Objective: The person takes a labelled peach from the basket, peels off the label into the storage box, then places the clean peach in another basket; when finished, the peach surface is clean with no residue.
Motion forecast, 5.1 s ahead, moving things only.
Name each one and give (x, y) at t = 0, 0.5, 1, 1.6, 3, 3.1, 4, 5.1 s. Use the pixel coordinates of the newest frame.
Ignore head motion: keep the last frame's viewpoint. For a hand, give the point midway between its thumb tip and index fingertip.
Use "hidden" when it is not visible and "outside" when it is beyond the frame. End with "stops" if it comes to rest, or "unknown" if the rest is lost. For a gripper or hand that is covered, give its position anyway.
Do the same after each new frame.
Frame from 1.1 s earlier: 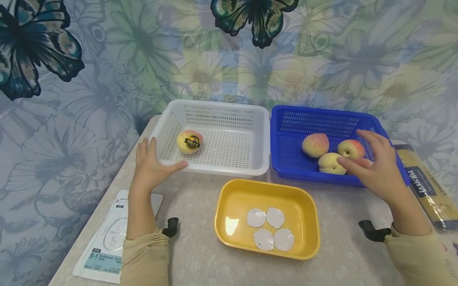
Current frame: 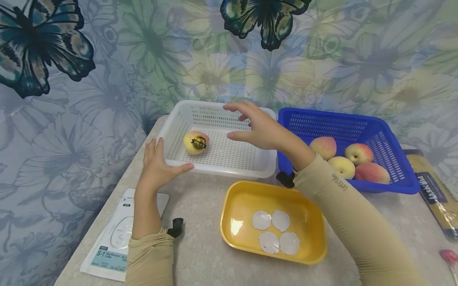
pink and yellow peach: (196, 142) (196, 142) (196, 142) (196, 143) (204, 139) (205, 136) (225, 148) (255, 162)
round black and yellow sticker label with white back: (199, 143) (199, 143) (199, 143) (193, 145) (200, 135) (201, 131) (225, 142) (262, 157)
right hand: (220, 122) (203, 123) (197, 138) (194, 141) (196, 142) (196, 139) (215, 148) (252, 158)

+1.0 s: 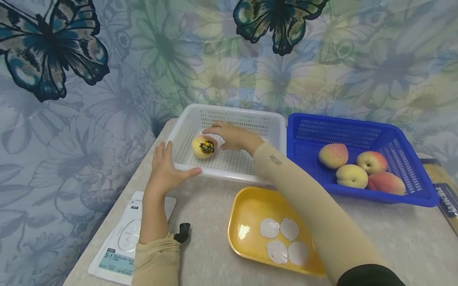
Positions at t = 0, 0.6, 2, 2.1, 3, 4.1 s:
pink and yellow peach: (205, 146) (205, 147) (214, 142) (214, 139) (237, 153) (268, 168)
round black and yellow sticker label with white back: (207, 147) (202, 148) (210, 138) (211, 135) (237, 147) (276, 162)
right hand: (207, 141) (203, 144) (205, 145) (206, 143) (227, 152) (264, 163)

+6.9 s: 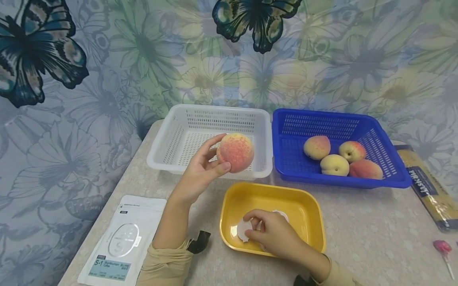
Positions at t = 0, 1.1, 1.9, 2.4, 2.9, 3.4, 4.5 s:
pink and yellow peach: (235, 153) (236, 155) (268, 155) (295, 151) (312, 151) (313, 154) (311, 161)
left hand: (223, 150) (226, 151) (264, 154) (295, 149) (310, 149) (311, 151) (311, 153)
right hand: (238, 228) (271, 210) (380, 168) stops

